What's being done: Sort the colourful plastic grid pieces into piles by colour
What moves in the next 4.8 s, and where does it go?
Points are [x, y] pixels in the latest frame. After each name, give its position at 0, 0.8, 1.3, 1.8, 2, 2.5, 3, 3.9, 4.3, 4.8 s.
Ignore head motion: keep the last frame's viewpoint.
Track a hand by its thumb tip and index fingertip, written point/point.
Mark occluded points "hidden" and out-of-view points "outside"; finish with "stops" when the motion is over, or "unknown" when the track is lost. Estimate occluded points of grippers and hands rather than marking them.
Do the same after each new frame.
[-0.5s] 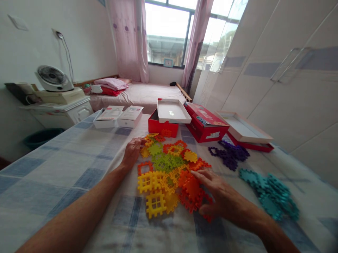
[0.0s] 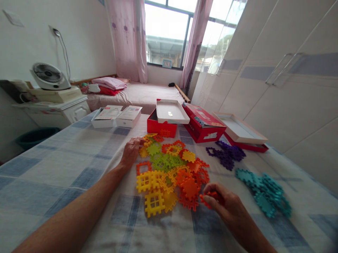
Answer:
bunch of orange grid pieces: [210, 199] [210, 198] [192, 204] [188, 211] [218, 203] [271, 161] [265, 163] stops
bunch of orange grid pieces: [197, 172] [197, 172] [197, 172] [197, 172] [197, 172] [197, 172] [197, 172] [190, 178] [186, 176] [185, 174]
orange window grid piece: hidden hidden hidden hidden hidden [188, 189] [188, 189] hidden hidden [207, 207]
right hand: [204, 194]/[203, 195] [203, 195]/[201, 186] [191, 207]/[191, 197] [186, 218]/[185, 206] [214, 205]/[218, 193] [265, 154]/[271, 156] [206, 177]/[206, 153] [193, 194]/[188, 171] [185, 187]/[184, 166] [187, 184]/[180, 169]

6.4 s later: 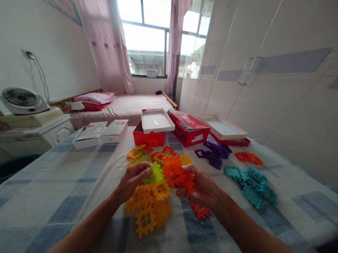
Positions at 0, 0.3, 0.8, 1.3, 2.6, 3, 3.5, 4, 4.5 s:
bunch of orange grid pieces: [178, 175] [199, 169] [261, 150] hidden [259, 162] stops
solid lime green piece: [156, 173] [147, 165] [149, 182] stops
orange window grid piece: [200, 209] [200, 209] [200, 209] [200, 209] [183, 159] [176, 164] [179, 154] hidden hidden
bunch of orange grid pieces: hidden hidden hidden hidden [173, 160] [174, 164] [178, 158] [170, 149] [172, 144]
left hand: [153, 170]/[155, 168] [143, 164]/[144, 162] [136, 160]/[139, 154] unknown
right hand: [182, 168]/[173, 167] [203, 164]/[196, 162] [259, 151]/[256, 150] [244, 150]/[243, 147] [183, 153]/[182, 156] [176, 165]/[178, 161] [181, 151]/[181, 153] [173, 147]/[174, 148] [173, 146]/[173, 142]

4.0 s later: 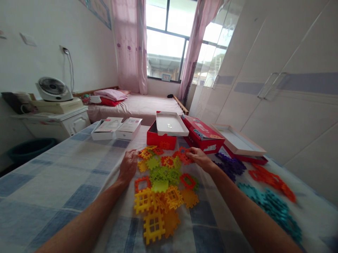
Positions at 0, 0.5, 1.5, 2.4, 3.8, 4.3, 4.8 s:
bunch of orange grid pieces: [184, 155] [187, 150] [195, 188] [290, 177] [270, 180] stops
bunch of orange grid pieces: hidden hidden [167, 161] [167, 161] [166, 161] [160, 158] [138, 187]
right hand: [186, 154]/[186, 154] [186, 152]/[186, 148] [197, 190]/[193, 183] [280, 172]/[285, 171] [166, 164]/[169, 160] [161, 159]/[163, 162] [141, 186]/[144, 185]

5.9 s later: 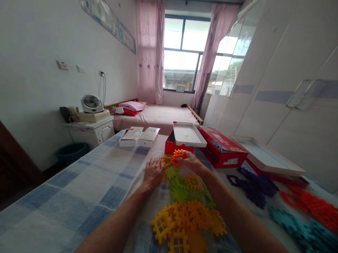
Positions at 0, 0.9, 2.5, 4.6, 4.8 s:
bunch of orange grid pieces: [178, 157] [182, 160] [175, 163] hidden [311, 201]
left hand: [163, 164]/[162, 158] [162, 161]/[167, 165] [171, 169]/[175, 167] [162, 162]/[162, 156] [165, 162]/[165, 155]
right hand: [174, 159]/[175, 160] [183, 161]/[182, 160] [175, 165]/[175, 160] [282, 182]/[280, 170] [208, 178]/[201, 167]

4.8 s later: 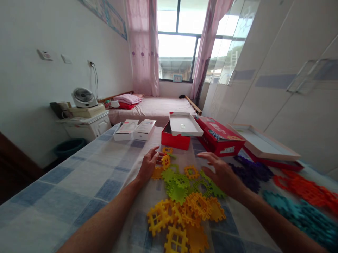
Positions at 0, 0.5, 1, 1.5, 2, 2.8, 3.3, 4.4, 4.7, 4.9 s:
bunch of yellow grid pieces: [165, 161] [173, 163] [231, 164] [325, 181] [283, 189] [204, 205] [227, 222] [189, 227] [186, 225] [185, 227]
left hand: [160, 153]/[160, 147] [162, 156]/[165, 153] [166, 158]/[165, 155] [164, 160]/[163, 155] stops
right hand: [204, 167]/[196, 156] [175, 162]/[174, 162] [226, 161]/[226, 160] [321, 176]/[321, 179] unknown

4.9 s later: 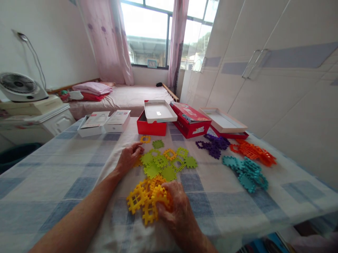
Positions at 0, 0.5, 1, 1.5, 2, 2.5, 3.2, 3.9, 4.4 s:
bunch of yellow grid pieces: [161, 196] [230, 184] [227, 188] stops
bunch of yellow window grid pieces: [143, 200] [143, 200] [143, 200] [143, 200] [143, 200] [147, 201] [157, 189] [164, 186] [209, 165]
yellow ring grid piece: [170, 155] [170, 155] [170, 155] [168, 154] [166, 181] [163, 181] stops
left hand: [142, 148]/[144, 144] [145, 150]/[145, 146] [140, 159]/[137, 152] [145, 156]/[148, 152] [143, 159]/[148, 154] [141, 169]/[142, 159] [158, 200]/[160, 184] [138, 174]/[140, 166] [156, 193]/[165, 180]
right hand: [163, 204]/[160, 192] [219, 178]/[219, 171] [227, 178]/[227, 168] [172, 154]/[165, 150] [172, 175]/[166, 175] [164, 206]/[168, 178] [163, 205]/[158, 178] [169, 199]/[162, 183] [212, 171]/[206, 162]

